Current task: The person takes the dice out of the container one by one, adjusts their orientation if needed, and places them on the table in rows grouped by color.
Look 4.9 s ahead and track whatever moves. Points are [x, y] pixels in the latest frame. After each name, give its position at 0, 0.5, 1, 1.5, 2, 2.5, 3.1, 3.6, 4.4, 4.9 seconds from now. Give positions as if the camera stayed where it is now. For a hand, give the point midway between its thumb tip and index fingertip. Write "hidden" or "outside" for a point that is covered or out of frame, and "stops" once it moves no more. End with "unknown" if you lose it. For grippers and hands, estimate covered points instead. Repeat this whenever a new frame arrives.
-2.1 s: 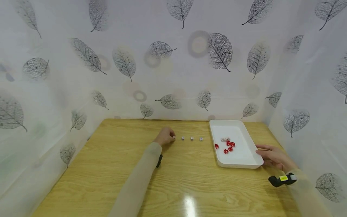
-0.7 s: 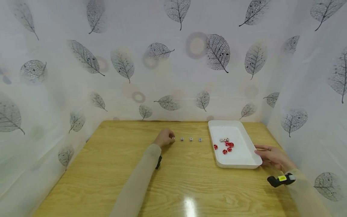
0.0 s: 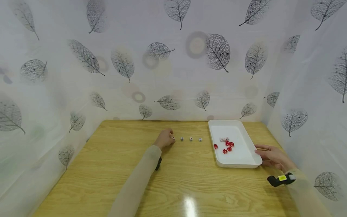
left hand: [174, 138] [175, 142] [185, 143] [198, 143] [213, 142] [220, 144] [223, 141] [223, 142] [223, 142] [217, 137]

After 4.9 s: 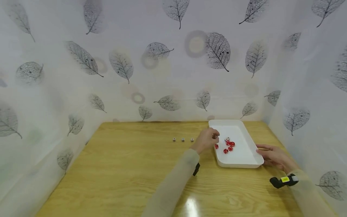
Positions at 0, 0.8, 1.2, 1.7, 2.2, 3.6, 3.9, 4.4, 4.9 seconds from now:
small white die: [217, 137] [188, 134] [174, 135] [166, 137] stops
left hand: [218, 137] [190, 134] [175, 135] [167, 138] [166, 140] [166, 141] [164, 140] [164, 142] [175, 143]

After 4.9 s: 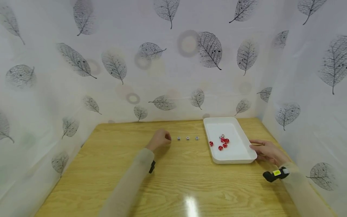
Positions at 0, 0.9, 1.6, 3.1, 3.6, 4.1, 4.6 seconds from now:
white die: [221, 137] [221, 137] [221, 137] hidden [220, 138] [218, 136] [212, 136]
left hand: [170, 142] [191, 143] [209, 139] [221, 139] [219, 141] [218, 139] [214, 137]

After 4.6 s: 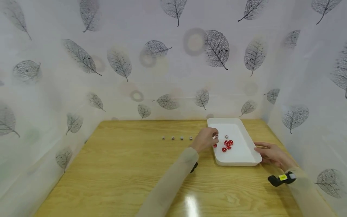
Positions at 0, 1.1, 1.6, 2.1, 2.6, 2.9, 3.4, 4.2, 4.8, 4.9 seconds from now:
white die: [216, 137] [195, 142] [183, 143] [172, 143] [159, 141] [154, 140] stops
left hand: [218, 138] [196, 144] [184, 145] [173, 145] [160, 144] [155, 141] [156, 139] stops

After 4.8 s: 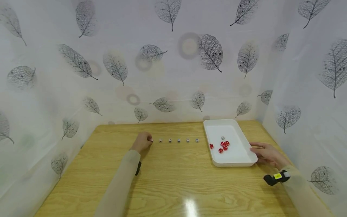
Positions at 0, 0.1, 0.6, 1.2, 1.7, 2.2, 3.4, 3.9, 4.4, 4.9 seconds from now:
left hand: [152, 141] [151, 141] [148, 145] [158, 147] [170, 146] [181, 146] [208, 142] [221, 139] [224, 140] [222, 143]

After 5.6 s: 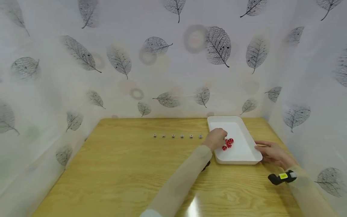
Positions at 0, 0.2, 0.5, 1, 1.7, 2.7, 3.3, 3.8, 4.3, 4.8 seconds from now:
white die: [226, 136] [224, 136] [218, 135] [210, 135] [194, 137] [169, 137] [154, 137] [149, 136] stops
left hand: [225, 139] [225, 138] [220, 137] [211, 137] [195, 138] [170, 138] [156, 137] [150, 137] stops

